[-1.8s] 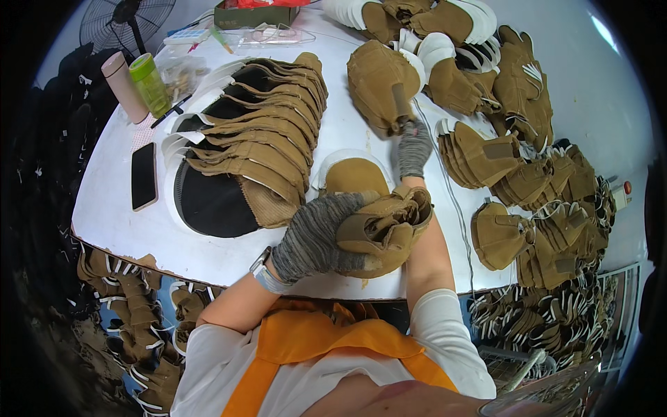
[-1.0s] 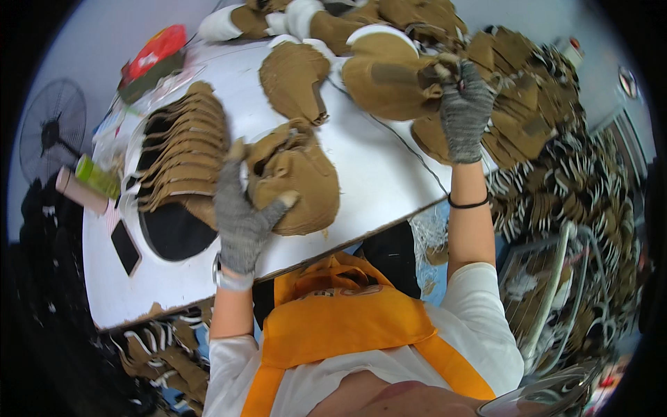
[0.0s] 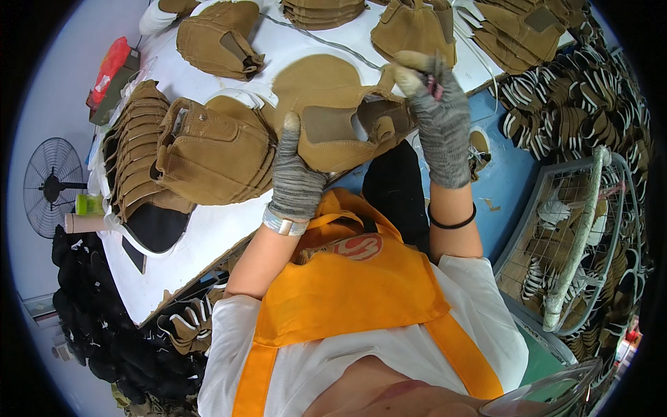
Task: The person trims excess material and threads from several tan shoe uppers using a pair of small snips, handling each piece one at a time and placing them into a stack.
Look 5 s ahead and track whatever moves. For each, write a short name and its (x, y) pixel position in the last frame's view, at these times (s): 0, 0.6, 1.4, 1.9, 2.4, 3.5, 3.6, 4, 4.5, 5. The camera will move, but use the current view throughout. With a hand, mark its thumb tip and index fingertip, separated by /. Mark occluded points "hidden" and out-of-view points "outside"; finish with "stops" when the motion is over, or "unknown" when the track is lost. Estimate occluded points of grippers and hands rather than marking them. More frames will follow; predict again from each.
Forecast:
small pink-handled snips: (432, 83) (424, 102) hidden hidden (403, 153) (361, 138) (361, 137) (398, 123) (376, 74) (372, 61)
tan shoe upper: (336, 117) (329, 101) (329, 104) (334, 105) (342, 105) (338, 103) (338, 103) (336, 103) (327, 109) (322, 119)
left hand: (288, 117)/(323, 105) (268, 109)/(301, 92) (350, 147)/(363, 148) (350, 154)/(359, 155) (364, 162)/(365, 143) (363, 160)/(355, 142) (361, 159)/(354, 141) (359, 158)/(351, 144) (353, 158)/(353, 152) (348, 171)/(364, 169)
right hand: (404, 74)/(405, 61) (404, 105)/(390, 114) (362, 148)/(360, 140) (393, 159)/(386, 148) (372, 162)/(384, 128) (360, 149)/(371, 130) (362, 149)/(371, 130) (396, 138)/(399, 117) (342, 81)/(359, 72) (347, 66)/(351, 67)

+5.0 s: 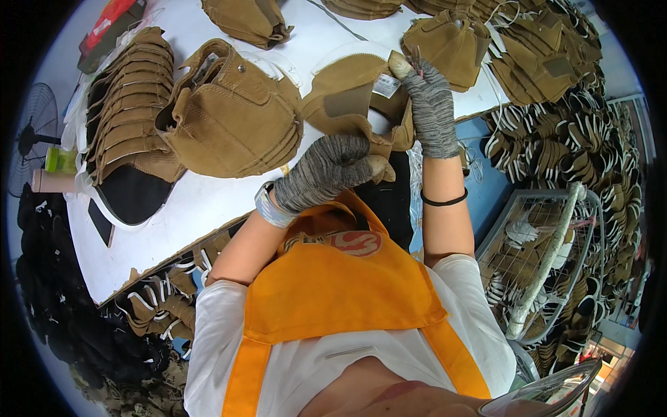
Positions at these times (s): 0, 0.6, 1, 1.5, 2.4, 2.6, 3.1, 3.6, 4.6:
small pink-handled snips: (417, 65) (434, 73) (391, 82) (374, 83) (372, 82) (376, 76) (389, 61) (396, 47) (413, 17)
tan shoe upper: (356, 106) (374, 101) (374, 105) (375, 107) (374, 107) (375, 106) (373, 104) (376, 107) (374, 102)
left hand: (379, 164)/(389, 166) (358, 87)/(352, 61) (354, 75)/(357, 58) (352, 67)/(353, 53) (353, 67)/(348, 46) (352, 66)/(350, 48) (345, 68)/(351, 50) (354, 63)/(354, 46) (354, 63)/(355, 48)
right hand: (395, 62)/(390, 63) (407, 82)/(412, 61) (418, 79)/(397, 52) (389, 67)/(381, 50) (391, 68)/(365, 59) (392, 70)/(369, 62) (415, 55)/(391, 44) (375, 64)/(375, 50) (398, 41)/(390, 4)

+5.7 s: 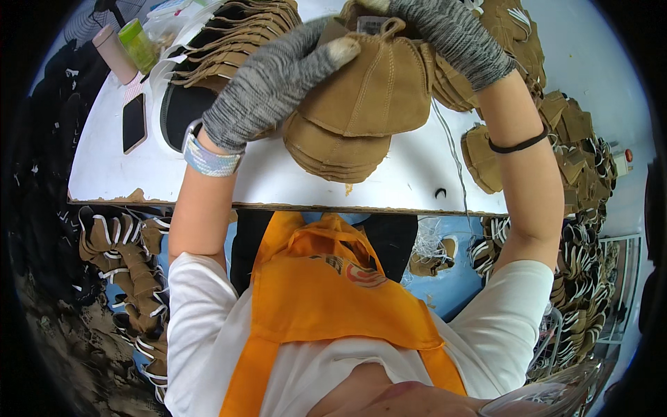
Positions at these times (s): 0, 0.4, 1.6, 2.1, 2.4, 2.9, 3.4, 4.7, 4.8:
small pink-handled snips: hidden hidden (430, 108) (422, 93) (402, 78) (482, 97) (495, 168) (420, 117) (420, 116)
tan shoe upper: (367, 75) (365, 77) (357, 110) (350, 98) (349, 101) (350, 98) (345, 98) stops
stack of tan shoe uppers: (386, 64) (386, 64) (386, 64) (386, 64) (390, 31) (431, 69) (437, 94) (425, 93) (425, 93)
tan shoe upper: hidden hidden hidden hidden hidden (433, 80) (463, 134) (470, 131) (470, 131)
left hand: (366, 55)/(349, 32) (360, 63)/(344, 29) (343, 119)/(332, 75) (359, 119)/(312, 61) (350, 118)/(308, 67) (353, 117)/(307, 65) (418, 204)/(426, 187) (400, 237)/(406, 221) (400, 237)/(406, 221)
right hand: outside outside (418, 101)/(396, 104) (407, 82)/(396, 88) (386, 69)/(381, 79) (471, 81)/(470, 87) (492, 150)/(491, 152) (414, 126)/(425, 123) (414, 125)/(425, 122)

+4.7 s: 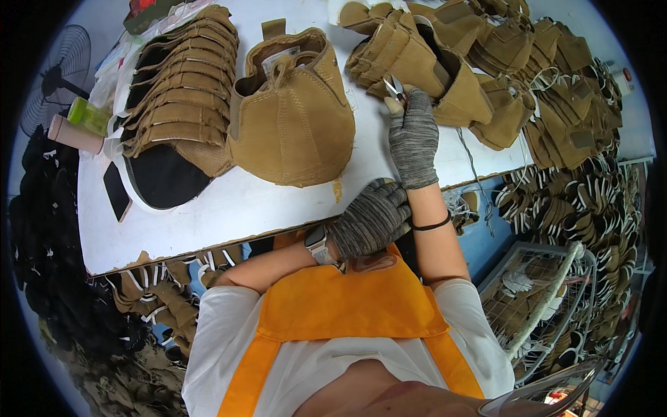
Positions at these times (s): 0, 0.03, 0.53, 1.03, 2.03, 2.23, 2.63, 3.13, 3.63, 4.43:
small pink-handled snips: (396, 90) (395, 89) (395, 86) (509, 135) (564, 194) (529, 197) (547, 207) (517, 203) (517, 197) (503, 200)
tan shoe upper: (456, 89) (456, 89) (456, 89) (456, 89) (508, 173) (477, 148) (465, 122) (477, 123) (460, 112) (456, 127)
left hand: (405, 227)/(409, 208) (406, 227)/(410, 209) (407, 226)/(410, 205) (406, 224)/(409, 207) (422, 214)/(418, 167) (444, 138)/(453, 128) (444, 139)/(447, 118) (460, 167)/(453, 137) (449, 183)/(443, 152) (451, 204)/(444, 162)
right hand: (391, 102)/(403, 94) (390, 101)/(403, 93) (393, 94)/(401, 87) (493, 114)/(496, 120) (546, 166)/(554, 162) (503, 185)/(516, 174) (539, 186)/(540, 169) (502, 187)/(521, 169) (500, 186)/(515, 173) (503, 212)/(515, 189)

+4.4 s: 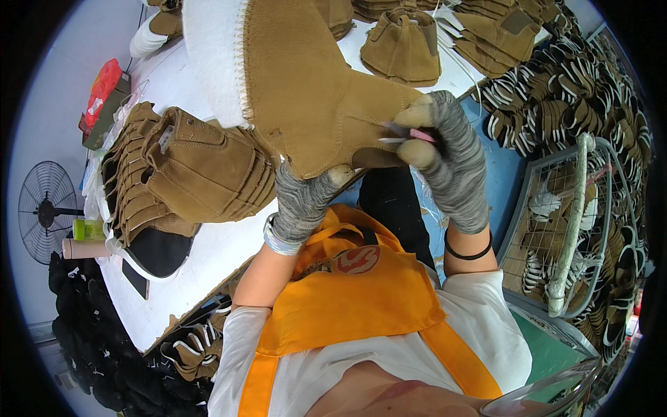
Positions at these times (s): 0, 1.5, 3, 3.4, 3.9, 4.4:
small pink-handled snips: (410, 134) (430, 128) (419, 157) (450, 142) (484, 124) (484, 150)
tan shoe upper: (313, 99) (312, 102) (308, 104) (324, 137) (335, 138) (308, 123)
left hand: (348, 170)/(331, 134) (312, 147)/(303, 117) (311, 148)/(303, 121) (332, 175)/(323, 146) (359, 178)/(339, 147) (361, 181)/(324, 136)
right hand: (415, 146)/(420, 114) (420, 145)/(427, 109) (411, 148)/(402, 125) (419, 145)/(420, 129) (469, 127)/(452, 110) (491, 152)/(471, 127)

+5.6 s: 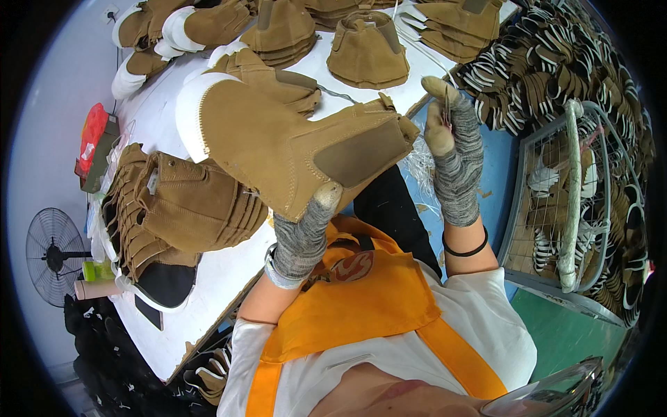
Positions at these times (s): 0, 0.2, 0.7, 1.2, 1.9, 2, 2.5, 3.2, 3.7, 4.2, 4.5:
small pink-handled snips: (446, 113) (444, 121) (440, 135) (430, 116) (413, 145) (391, 160) (351, 195) (328, 195) (367, 165) (317, 186) (316, 182)
tan shoe upper: (297, 146) (299, 141) (304, 136) (297, 139) (309, 123) (300, 124) (276, 141) (276, 147) (287, 138) (297, 136) (295, 138)
left hand: (332, 192)/(310, 156) (343, 190)/(319, 157) (339, 186)/(321, 156) (306, 198)/(300, 146) (298, 182)/(294, 184) (298, 189)/(299, 206) (315, 208)/(311, 204) (320, 215)/(310, 202) (277, 192)/(291, 181) (287, 196)/(301, 178) (282, 200)/(299, 178)
right hand: (423, 126)/(424, 93) (421, 124)/(428, 97) (445, 105)/(421, 102) (433, 133)/(421, 109) (381, 158)/(375, 155) (366, 171)/(361, 170) (331, 201)/(326, 184) (331, 189)/(314, 166) (341, 173)/(333, 153) (316, 198)/(321, 177) (317, 194)/(318, 173)

